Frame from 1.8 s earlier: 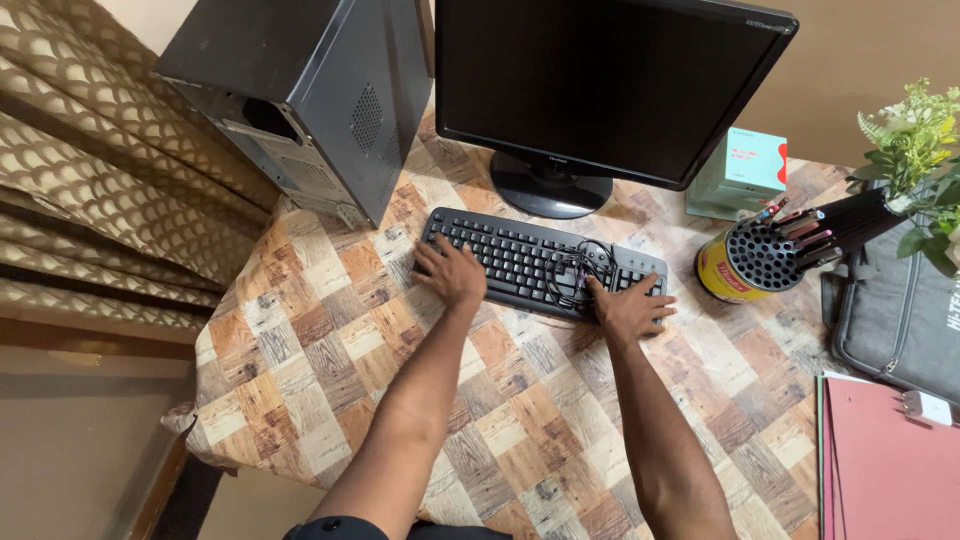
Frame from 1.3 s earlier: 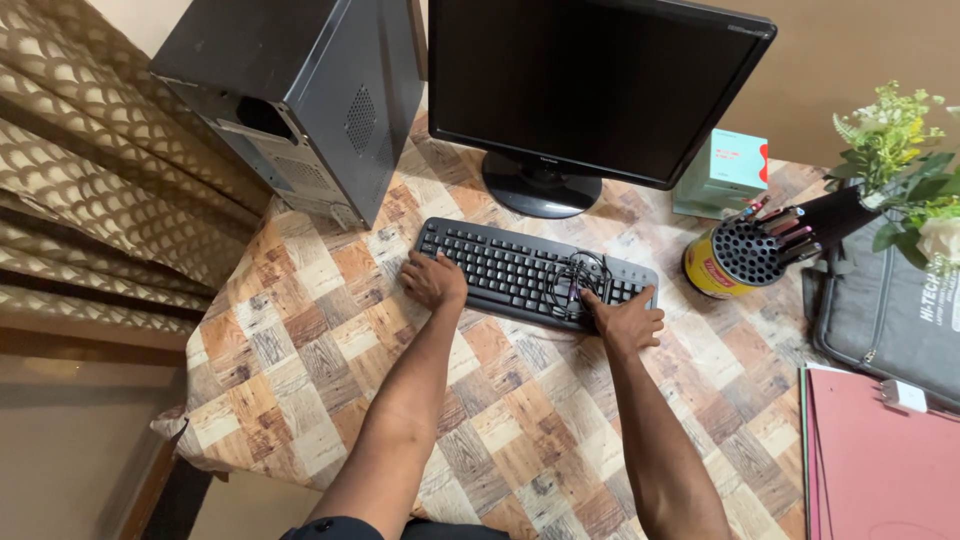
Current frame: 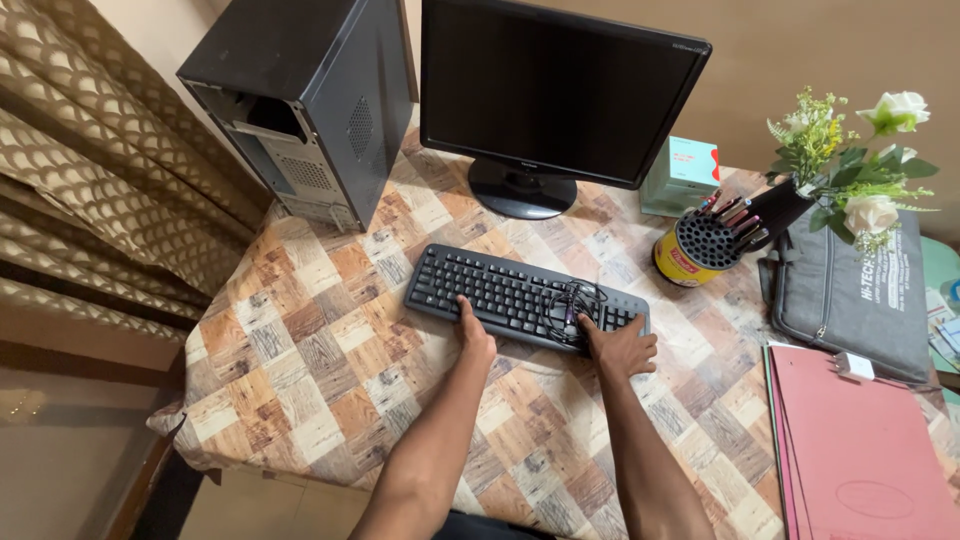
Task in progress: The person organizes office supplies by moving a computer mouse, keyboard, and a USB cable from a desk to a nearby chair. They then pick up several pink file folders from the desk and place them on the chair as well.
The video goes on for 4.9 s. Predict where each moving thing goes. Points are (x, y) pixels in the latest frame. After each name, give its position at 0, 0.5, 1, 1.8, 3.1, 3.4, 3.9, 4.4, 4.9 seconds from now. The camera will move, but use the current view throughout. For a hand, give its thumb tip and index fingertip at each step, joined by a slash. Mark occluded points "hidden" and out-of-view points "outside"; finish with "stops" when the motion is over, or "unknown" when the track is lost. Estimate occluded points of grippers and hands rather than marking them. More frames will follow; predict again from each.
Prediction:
black keyboard with coiled cord: (526, 301) (549, 309) (574, 309) (617, 349) (744, 521) outside outside outside outside
left hand: (458, 291)/(464, 296) (473, 300)/(471, 303) (485, 299)/(506, 290) (514, 327)/(529, 317) (649, 409)/(669, 415) (677, 451)/(695, 464) outside outside outside
right hand: (579, 320)/(640, 318) (599, 339)/(689, 368) (635, 358)/(651, 361) (669, 404)/(671, 392) outside outside outside outside outside

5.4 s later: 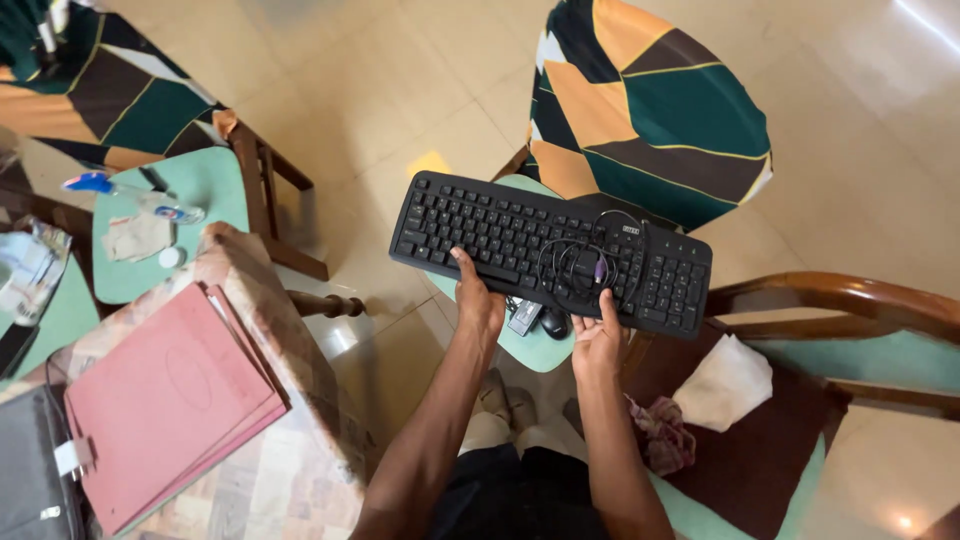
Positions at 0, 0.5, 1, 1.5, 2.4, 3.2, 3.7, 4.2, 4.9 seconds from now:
black keyboard with coiled cord: (550, 252) (554, 237) (547, 231) (553, 217) (553, 207) stops
black power adapter with cord: (525, 315) (525, 315) (525, 315) (525, 315) (525, 315) (512, 320) (514, 278) (511, 283) (484, 293)
left hand: (454, 253)/(479, 247) (486, 222)/(506, 234) (492, 220)/(507, 236) (508, 204)/(515, 228) (518, 203)/(516, 214) (492, 296)/(499, 312) (485, 260)/(482, 267) (482, 279)/(471, 297) (504, 233)/(498, 221)
right hand: (607, 295)/(605, 282) (602, 279)/(593, 277) (588, 270)/(580, 270) (590, 259)/(580, 262) (578, 248)/(577, 245) (573, 273)/(580, 272) (541, 261)/(557, 248) (537, 262)/(554, 248) (531, 232)/(540, 220)

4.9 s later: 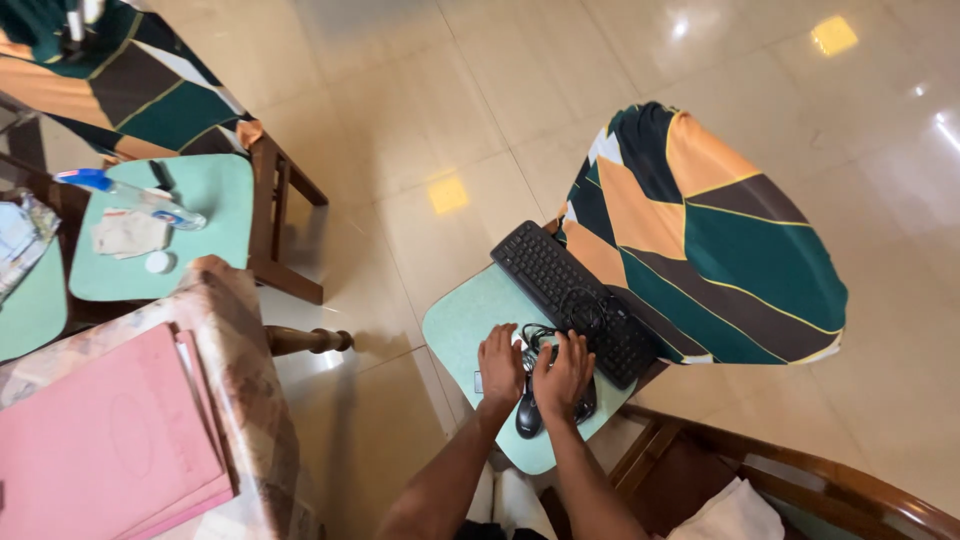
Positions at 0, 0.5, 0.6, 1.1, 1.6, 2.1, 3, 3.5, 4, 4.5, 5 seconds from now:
left hand: (517, 341)/(513, 324) (513, 351)/(511, 328) (505, 350)/(501, 327) (414, 369)/(401, 348) (253, 458)/(225, 445) outside outside outside outside outside outside
right hand: (547, 346)/(560, 333) (547, 341)/(556, 323) (532, 335)/(540, 316) (431, 344)/(434, 324) (278, 424)/(278, 402) outside/(139, 518) outside outside outside outside outside/(44, 525)

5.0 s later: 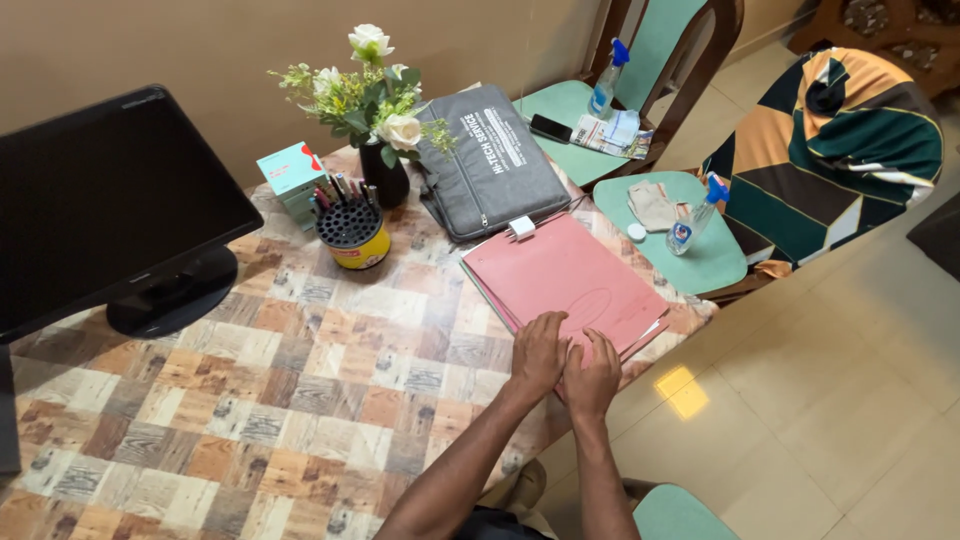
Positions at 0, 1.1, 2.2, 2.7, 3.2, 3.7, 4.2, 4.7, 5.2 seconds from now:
white charger with dark USB cable: (522, 228) (518, 219) (539, 272) (441, 253) (509, 276) (471, 311) (444, 285) (475, 277) (516, 319)
left hand: (566, 340)/(564, 315) (542, 236)/(531, 205) (555, 268)/(540, 266) (411, 231)/(433, 235) (523, 258)/(525, 267) (462, 268)/(476, 275) (440, 254)/(441, 242) (436, 238)/(454, 252) (514, 259)/(523, 288)
right hand: (578, 344)/(587, 330) (601, 279)/(608, 260) (588, 252)/(589, 229) (594, 247)/(592, 247) (530, 297)/(535, 302) (549, 267)/(556, 270) (546, 287)/(546, 294) (547, 253)/(541, 256) (515, 290)/(516, 282)

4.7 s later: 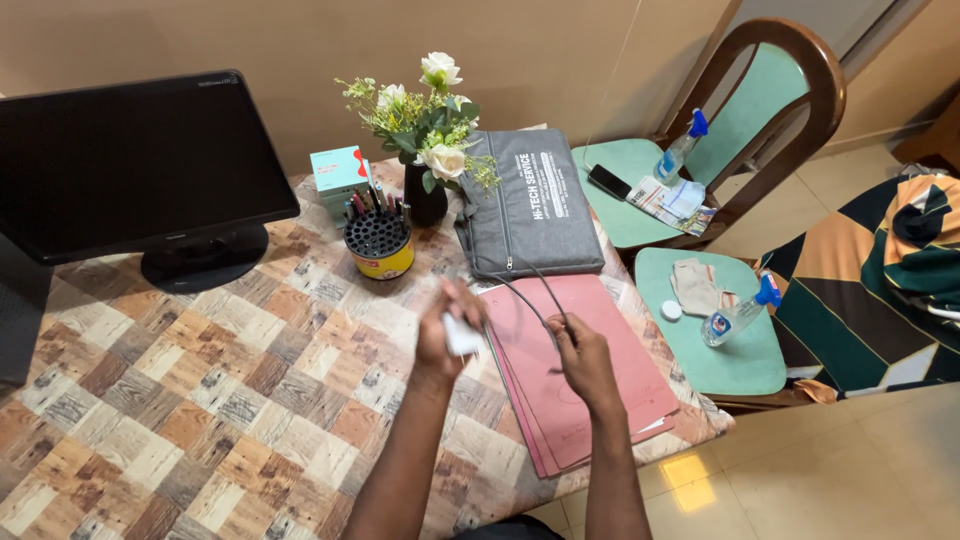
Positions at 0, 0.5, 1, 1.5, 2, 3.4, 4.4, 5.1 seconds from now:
white charger with dark USB cable: (471, 330) (500, 387) (526, 384) (577, 404) (624, 432) outside outside outside
left hand: (442, 282)/(454, 301) (517, 322)/(519, 353) (554, 338)/(546, 343) (609, 354)/(597, 369) (654, 423)/(645, 422) outside outside outside
right hand: (552, 325)/(547, 325) (506, 357)/(510, 349) (551, 356)/(543, 340) (612, 376)/(602, 371) (672, 417)/(669, 414) outside outside outside

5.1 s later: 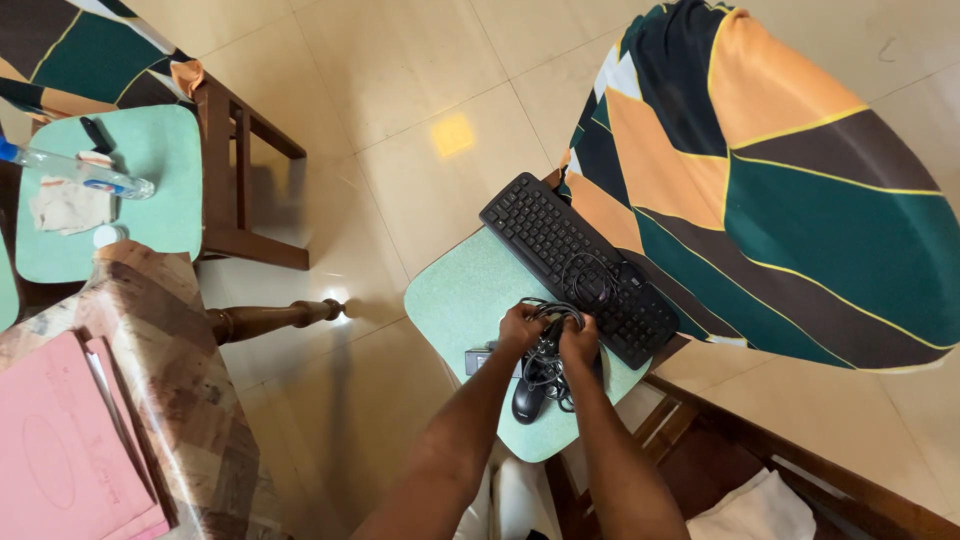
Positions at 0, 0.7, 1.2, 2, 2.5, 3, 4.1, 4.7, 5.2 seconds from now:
white charger with dark USB cable: (550, 336) (520, 293) (520, 293) (520, 293) (520, 293) hidden hidden hidden hidden
stack of pink file folders: (63, 447) (63, 447) (63, 447) (63, 447) (63, 447) (63, 447) (63, 447) (42, 457) (41, 465)
left hand: (549, 318)/(537, 311) (561, 336)/(549, 305) (506, 368)/(494, 324) (185, 489)/(122, 455) outside outside outside (14, 519)/outside outside
right hand: (568, 315)/(574, 312) (571, 327)/(581, 310) (524, 351)/(528, 323) (164, 442)/(171, 405) outside outside outside outside (27, 435)/outside

